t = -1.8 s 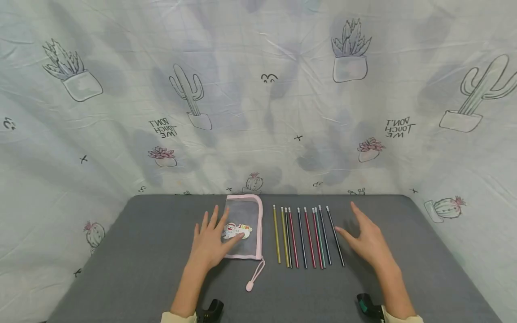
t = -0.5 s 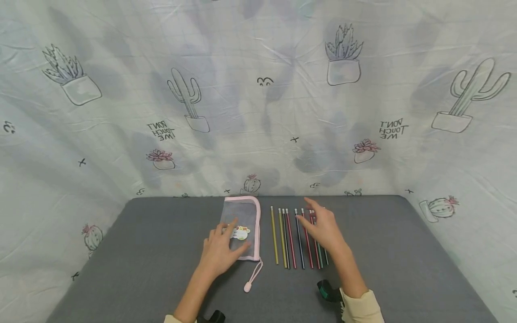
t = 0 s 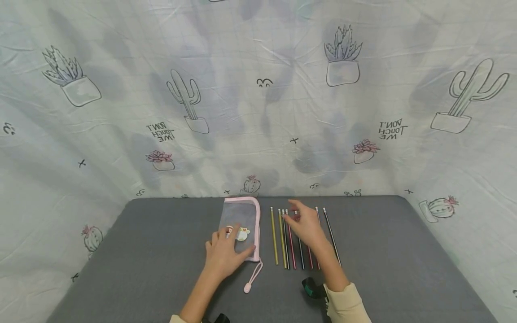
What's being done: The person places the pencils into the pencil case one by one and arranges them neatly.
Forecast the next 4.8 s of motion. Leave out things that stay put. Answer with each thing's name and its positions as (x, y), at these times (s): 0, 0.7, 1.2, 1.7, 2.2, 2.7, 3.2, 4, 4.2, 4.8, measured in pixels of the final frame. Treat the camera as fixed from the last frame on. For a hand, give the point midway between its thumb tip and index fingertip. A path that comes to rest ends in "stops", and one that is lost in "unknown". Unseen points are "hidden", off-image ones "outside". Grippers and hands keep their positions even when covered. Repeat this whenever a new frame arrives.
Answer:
right hand: (284, 210) (272, 216) (269, 221) (268, 226) (266, 231) (266, 233) (266, 233) (270, 229) (270, 227) (264, 224)

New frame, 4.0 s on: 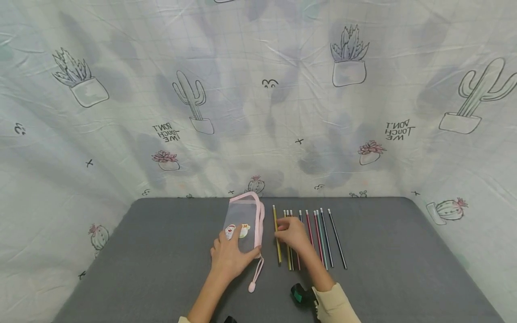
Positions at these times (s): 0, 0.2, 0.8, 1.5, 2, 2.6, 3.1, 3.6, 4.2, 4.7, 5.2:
yellow pencil: (277, 234) (277, 232) (272, 230) (263, 225) (260, 225) (253, 226) (248, 227) stops
right hand: (275, 230) (274, 227) (269, 224) (261, 219) (258, 218) (254, 219) (251, 221) (254, 221) (268, 219) (280, 218) (282, 222)

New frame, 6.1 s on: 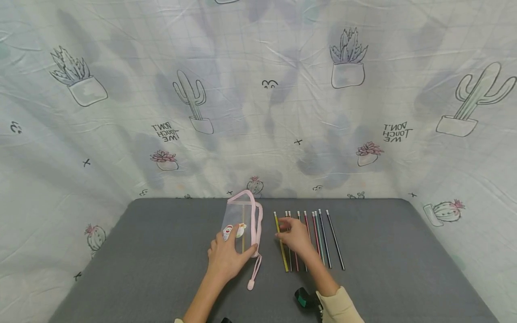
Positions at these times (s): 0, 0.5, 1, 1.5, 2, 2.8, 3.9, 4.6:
yellow pencil: (281, 241) (278, 242) (276, 242) (275, 242) (274, 241) (274, 235) (266, 226) (261, 225)
right hand: (275, 229) (272, 235) (270, 238) (270, 238) (271, 237) (271, 231) (263, 221) (259, 219)

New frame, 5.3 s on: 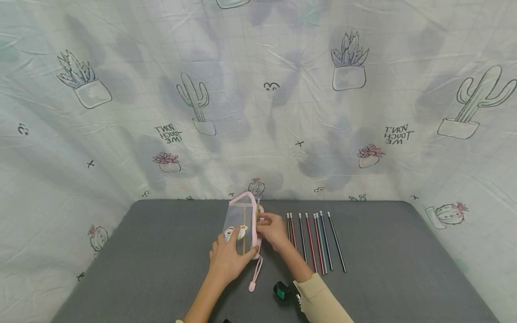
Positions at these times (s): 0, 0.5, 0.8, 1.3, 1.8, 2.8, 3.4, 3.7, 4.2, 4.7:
yellow pencil: (254, 226) (249, 228) (239, 226) stops
right hand: (254, 223) (253, 224) (255, 224) (263, 224) (272, 225) (283, 224) (282, 227) (280, 230) (278, 232) (279, 235)

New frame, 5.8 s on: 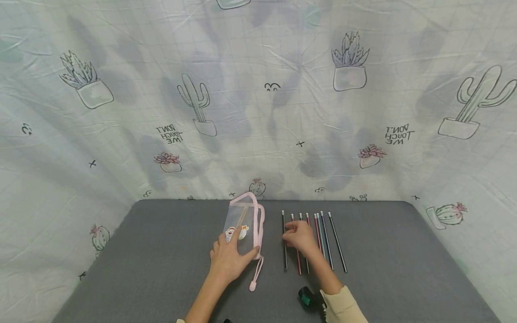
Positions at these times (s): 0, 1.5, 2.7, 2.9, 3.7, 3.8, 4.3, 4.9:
black striped pencil: (284, 240) (274, 234) (262, 224) (261, 224) (251, 229) (251, 229) (242, 227) (242, 227)
right hand: (284, 234) (271, 228) (260, 217) (259, 218) (252, 222) (252, 222) (255, 221) (269, 223)

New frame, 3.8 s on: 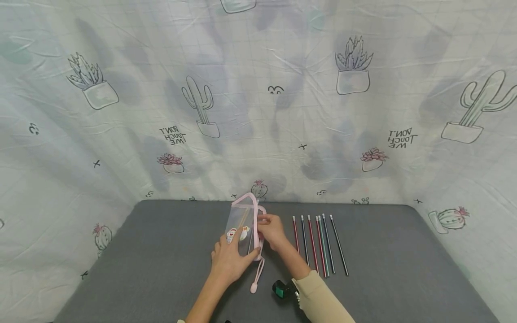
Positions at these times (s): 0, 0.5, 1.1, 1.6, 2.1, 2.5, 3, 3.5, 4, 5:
red striped pencil: (297, 246) (297, 246) (297, 246) (297, 246) (297, 246) (296, 246) (294, 246) (294, 246) (296, 243) (286, 238)
right hand: (254, 224) (257, 222) (271, 225) (284, 227) (290, 228) (290, 234) (291, 239) (292, 239) (292, 235) (283, 229)

